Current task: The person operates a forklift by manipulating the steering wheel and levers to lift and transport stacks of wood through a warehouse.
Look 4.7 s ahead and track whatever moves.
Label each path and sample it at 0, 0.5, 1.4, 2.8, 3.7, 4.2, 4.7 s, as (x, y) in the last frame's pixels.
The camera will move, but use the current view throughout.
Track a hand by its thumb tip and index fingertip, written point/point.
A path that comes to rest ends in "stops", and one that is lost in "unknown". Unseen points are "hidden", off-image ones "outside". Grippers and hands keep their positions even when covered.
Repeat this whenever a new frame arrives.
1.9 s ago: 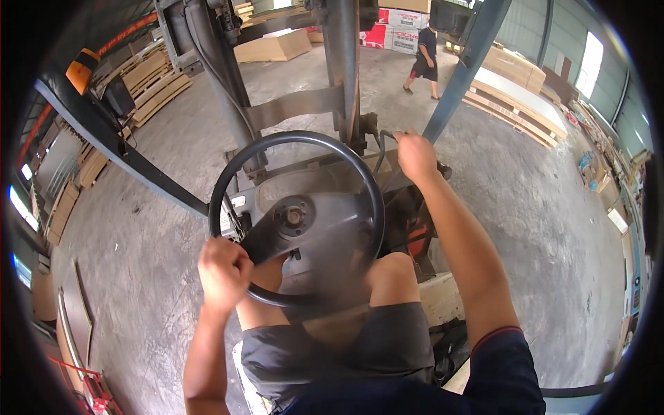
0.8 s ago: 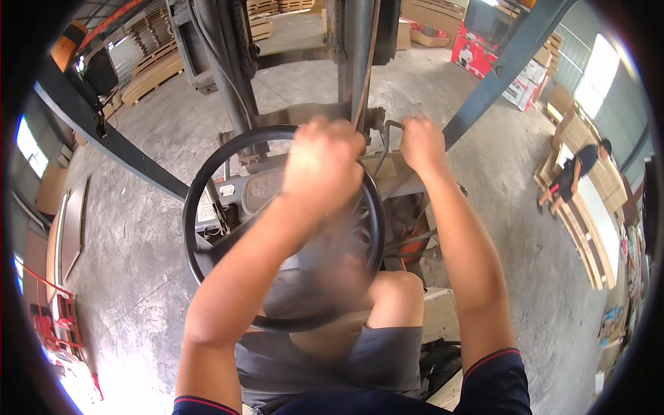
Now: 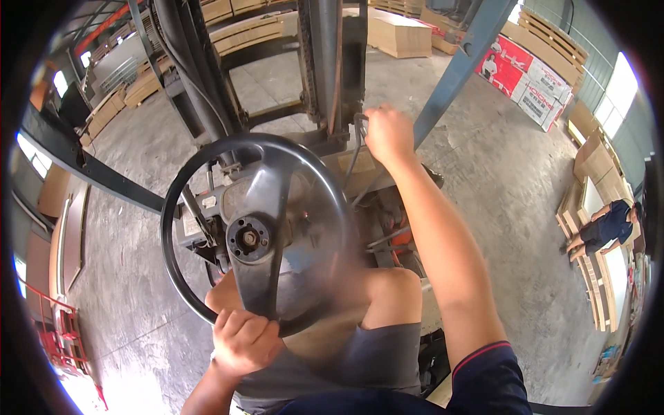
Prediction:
black steering wheel: (255, 234) (259, 170) (246, 109) (245, 66) (244, 54) (243, 48) (242, 41)
bent metal lift lever: (368, 120) (357, 96) (327, 78) (308, 52) (302, 43) (297, 40) (294, 35)
left hand: (273, 336)/(274, 328) (195, 204)/(195, 198) (237, 68)/(237, 66) (284, 54)/(283, 54) (251, 32)/(250, 31) (226, 39)/(226, 38) (221, 48)/(221, 46)
right hand: (374, 125)/(374, 122) (358, 93)/(356, 91) (324, 69)/(323, 67) (302, 43)/(300, 42) (292, 35)/(291, 33) (287, 32)/(287, 30) (285, 26)/(284, 25)

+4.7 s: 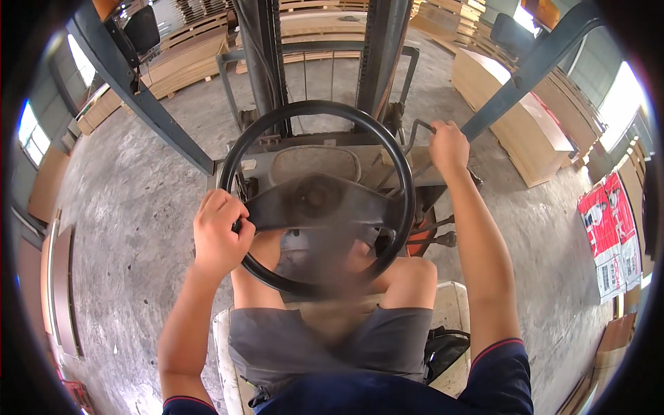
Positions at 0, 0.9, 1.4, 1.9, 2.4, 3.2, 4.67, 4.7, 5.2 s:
black steering wheel: (316, 198) (315, 110) (311, 85) (303, 74) (296, 58) (286, 49) (293, 27) stops
bent metal lift lever: (427, 128) (409, 102) (409, 102) (409, 102) (409, 102) (341, 41) (336, 28) stops
bent metal tilt lever: hidden (424, 99) (414, 85) (392, 68) (372, 55) (354, 42) (346, 28) stops
left hand: (240, 218)/(239, 217) (331, 178)/(326, 175) (262, 86)/(263, 83) (269, 46)/(269, 46) (328, 41)/(327, 41) (292, 24)/(291, 24) (323, 22)/(322, 22) stops
right hand: (439, 134)/(434, 127) (420, 107)/(425, 105) (419, 87)/(418, 84) (394, 68)/(393, 67) (375, 56)/(374, 55) (344, 45)/(346, 45) (340, 31)/(342, 30) stops

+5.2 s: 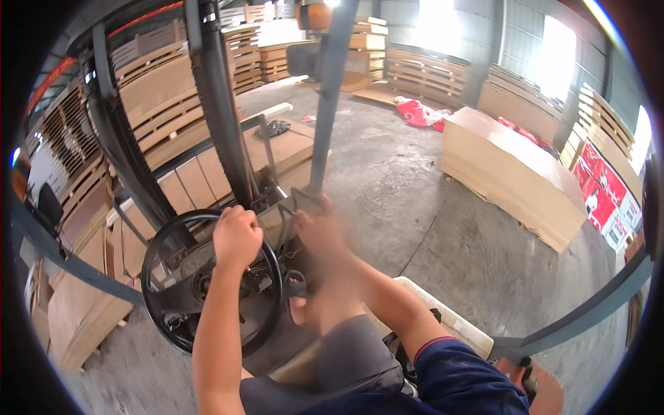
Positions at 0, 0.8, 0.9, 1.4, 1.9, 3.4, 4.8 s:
black steering wheel: (211, 285) (209, 283) (207, 283) (209, 285) (201, 265) (202, 263) (204, 260)
bent metal lift lever: (292, 213) (290, 201) (285, 194) (280, 179) (271, 181) (274, 167) (274, 167)
bent metal tilt lever: (308, 198) hidden hidden hidden hidden (291, 187) (299, 199)
left hand: (253, 226)/(252, 230) (238, 220)/(236, 223) (239, 221)/(236, 223) (238, 220)/(236, 222) (243, 215)/(241, 218) (187, 314)/(186, 309) (188, 312)/(187, 308)
right hand: (299, 223)/(304, 216) (291, 210)/(292, 208) (284, 200)/(286, 201) (276, 186)/(276, 189) (275, 199)/(280, 199) (289, 223)/(289, 209) (308, 211)/(310, 203)

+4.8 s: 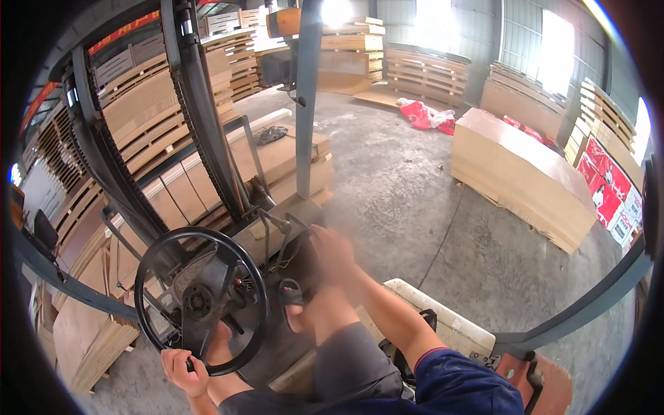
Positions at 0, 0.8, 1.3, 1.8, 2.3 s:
bent metal tilt lever: (303, 225) (299, 220) (291, 199) stops
gear lever with black knob: hidden hidden (322, 256) (330, 254) (364, 283)
left hand: (189, 357)/(187, 354) (190, 352)/(188, 348) (189, 348)/(188, 344) (193, 347)/(192, 342) (195, 344)/(193, 340)
right hand: (313, 236)/(315, 227) (311, 233)/(311, 223) (319, 261)/(323, 257) (326, 259)/(329, 255) (362, 281)/(365, 279)

